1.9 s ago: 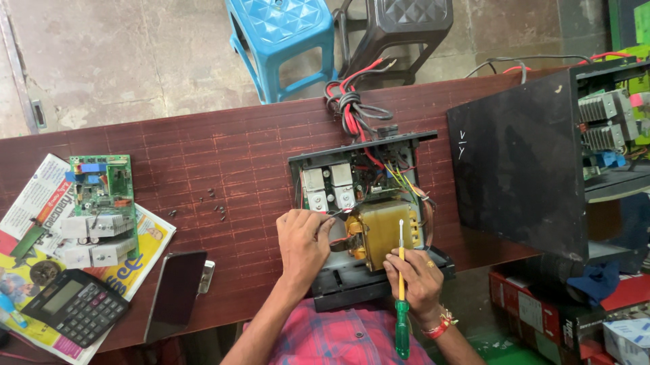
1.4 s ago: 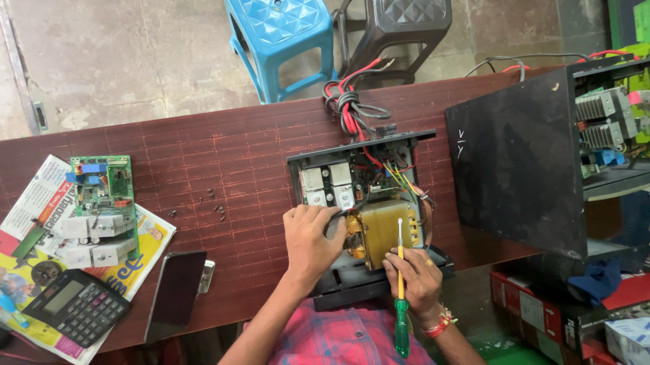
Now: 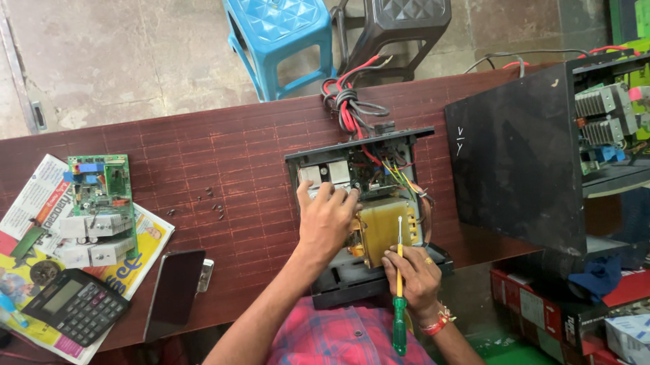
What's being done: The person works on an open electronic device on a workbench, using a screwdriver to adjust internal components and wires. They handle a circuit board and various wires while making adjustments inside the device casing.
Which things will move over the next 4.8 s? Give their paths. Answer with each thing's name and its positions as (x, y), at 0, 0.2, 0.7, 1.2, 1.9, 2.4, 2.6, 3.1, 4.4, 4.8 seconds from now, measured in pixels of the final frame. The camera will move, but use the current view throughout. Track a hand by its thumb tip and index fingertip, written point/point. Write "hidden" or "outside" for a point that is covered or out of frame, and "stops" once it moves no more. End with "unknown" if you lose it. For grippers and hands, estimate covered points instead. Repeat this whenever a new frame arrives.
green-handled screwdriver with yellow shaft: (399, 294) (400, 294) (399, 294) (400, 294) (399, 295) (400, 295) (405, 298) (402, 283) (392, 281) (394, 278)
left hand: (358, 206)/(355, 191) (353, 204)/(350, 192) (351, 200)/(353, 185) (354, 195)/(347, 192) (347, 193)/(345, 192) (348, 190)/(348, 190) (357, 193)/(348, 191) (317, 222)/(314, 211) (272, 232)/(261, 217) (272, 232)/(260, 217)
right hand: (386, 257)/(388, 252) (386, 256)/(389, 252) (385, 257)/(388, 253) (386, 257)/(390, 252) (386, 256)/(389, 252) (387, 257)/(390, 250) (384, 262)/(393, 243) (378, 251)/(394, 222) (371, 248)/(382, 225) (372, 245)/(383, 222)

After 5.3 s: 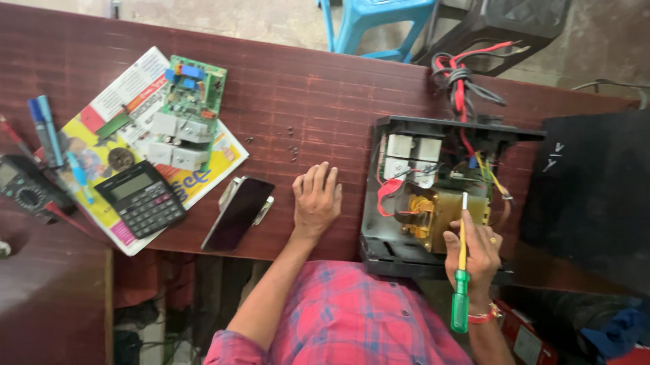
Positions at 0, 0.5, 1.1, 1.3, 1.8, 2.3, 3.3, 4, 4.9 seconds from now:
right hand: (449, 229)/(467, 210) (448, 228)/(465, 210) (449, 227)/(467, 209) (451, 225)/(470, 209) (447, 229)/(463, 210) (447, 228)/(463, 209) (450, 227)/(465, 209) (452, 226)/(467, 208) (462, 222)/(478, 206)

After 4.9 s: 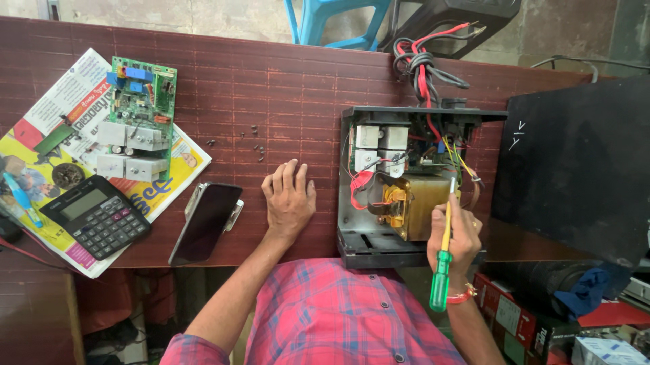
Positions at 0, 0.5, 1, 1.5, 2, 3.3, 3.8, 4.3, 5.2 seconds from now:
green-handled screwdriver with yellow shaft: (445, 249) (436, 259) (436, 263) (436, 258) (441, 251) (441, 254) (439, 261) (438, 241) (433, 264)
right hand: (434, 210)/(449, 193) (419, 219)/(430, 200) (417, 222)/(426, 203) (426, 217)/(437, 198) (432, 213)/(444, 195) (427, 217)/(438, 198) (423, 219)/(436, 200) (408, 201)/(408, 182) (423, 226)/(429, 216)

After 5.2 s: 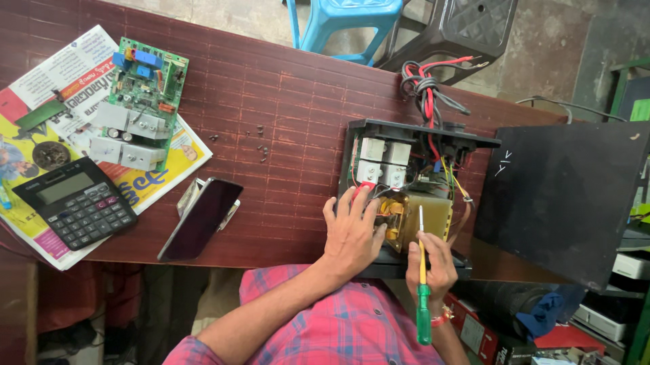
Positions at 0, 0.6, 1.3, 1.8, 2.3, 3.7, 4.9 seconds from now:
red and black transformer wires: (365, 189) (364, 189) (360, 188) (350, 189) (344, 187) (347, 181) (359, 186)
left hand: (383, 227)/(375, 198) (375, 209)/(357, 178) (364, 208)/(355, 178) (356, 195)/(346, 172) (353, 175)/(336, 169) (359, 166)/(340, 165) (364, 189)/(352, 169)

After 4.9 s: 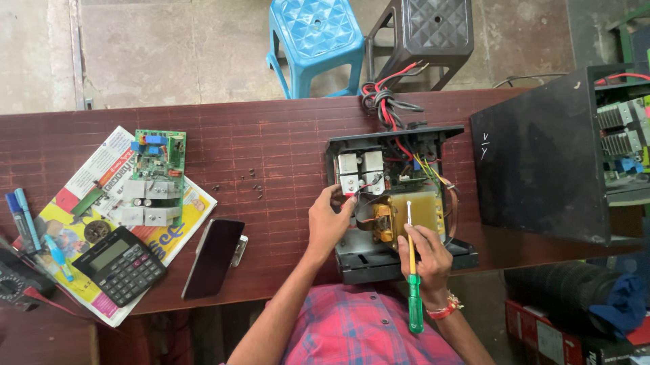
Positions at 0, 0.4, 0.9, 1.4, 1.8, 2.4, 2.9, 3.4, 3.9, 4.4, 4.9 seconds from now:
green-handled screwdriver with yellow shaft: (412, 272) (413, 272) (414, 273) (413, 273) (419, 272) (421, 266) (427, 261) (432, 259) (430, 261) stops
left hand: (353, 199)/(340, 185) (353, 192)/(339, 184) (349, 187)/(338, 183) (348, 187)/(337, 184) (347, 187)/(333, 179) (424, 196)/(421, 156) (426, 187)/(418, 155) (409, 177)/(419, 154) (407, 180)/(418, 160) (405, 180)/(419, 155) (342, 183)/(336, 165)
right hand: (402, 236)/(408, 225) (403, 236)/(409, 224) (404, 236)/(409, 225) (406, 235)/(410, 224) (409, 235)/(415, 224) (411, 231)/(418, 221) stops

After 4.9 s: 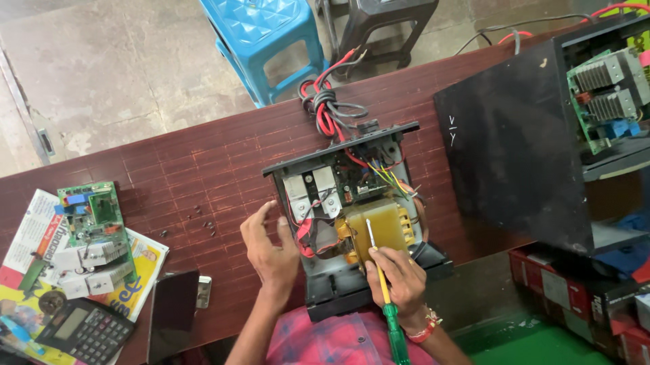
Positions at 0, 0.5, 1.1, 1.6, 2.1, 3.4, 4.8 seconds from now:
green-handled screwdriver with yellow shaft: (387, 301) (382, 300) (399, 293) (409, 260) (400, 255) (327, 221) (294, 238)
red and black transformer wires: (305, 230) (305, 230) (305, 230) (305, 230) (305, 230) (301, 230) (309, 214)
left hand: (285, 218)/(273, 202) (313, 263)/(286, 241) (296, 253)/(281, 232) (296, 214)/(293, 206) (295, 203)/(295, 192) (308, 240)/(303, 234) (308, 225)/(301, 213)
right hand: (370, 261)/(373, 249) (367, 259)/(370, 248) (369, 257)/(372, 241) (385, 251)/(383, 231) (390, 251)/(397, 237) (339, 224)/(362, 207) (283, 238)/(308, 231)

